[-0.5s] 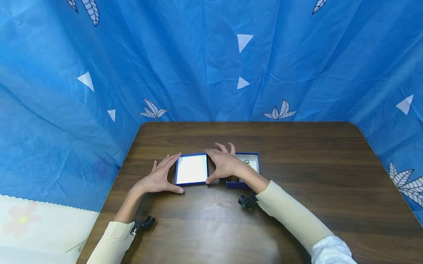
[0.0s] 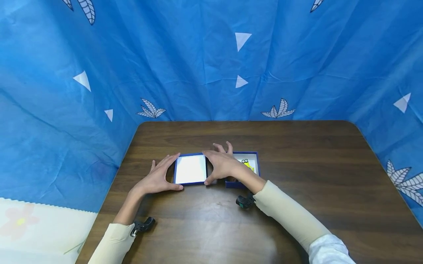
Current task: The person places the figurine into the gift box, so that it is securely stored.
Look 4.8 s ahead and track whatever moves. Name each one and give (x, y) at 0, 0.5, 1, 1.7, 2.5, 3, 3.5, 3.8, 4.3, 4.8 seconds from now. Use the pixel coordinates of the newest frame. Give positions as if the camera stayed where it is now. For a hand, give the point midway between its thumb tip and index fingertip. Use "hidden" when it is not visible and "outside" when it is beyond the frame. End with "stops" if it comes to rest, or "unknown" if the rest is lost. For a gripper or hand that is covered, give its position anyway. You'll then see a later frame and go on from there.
blue gift box lid with white interior: (190, 169) (191, 166) (193, 163) (200, 160) (227, 158) (242, 158) (246, 159) (248, 161) (249, 166) (249, 166)
left hand: (180, 171) (179, 168) (180, 165) (186, 162) (212, 159) (227, 159) (231, 159) (231, 164) stops
right hand: (201, 168) (202, 165) (207, 161) (216, 157) (243, 158) (258, 159) (262, 162) (264, 164) (266, 169) (267, 163)

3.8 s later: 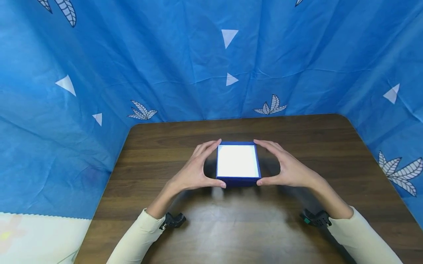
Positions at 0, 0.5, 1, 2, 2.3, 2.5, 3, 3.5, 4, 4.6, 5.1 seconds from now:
left hand: (223, 164) (220, 164) (222, 165) (219, 163) (217, 162) (217, 161) (216, 157) (218, 162) (219, 162) (221, 162) (221, 167)
right hand: (256, 162) (258, 167) (259, 161) (260, 165) (260, 163) (260, 162) (263, 153) (259, 159) (255, 160) (254, 161) (251, 165)

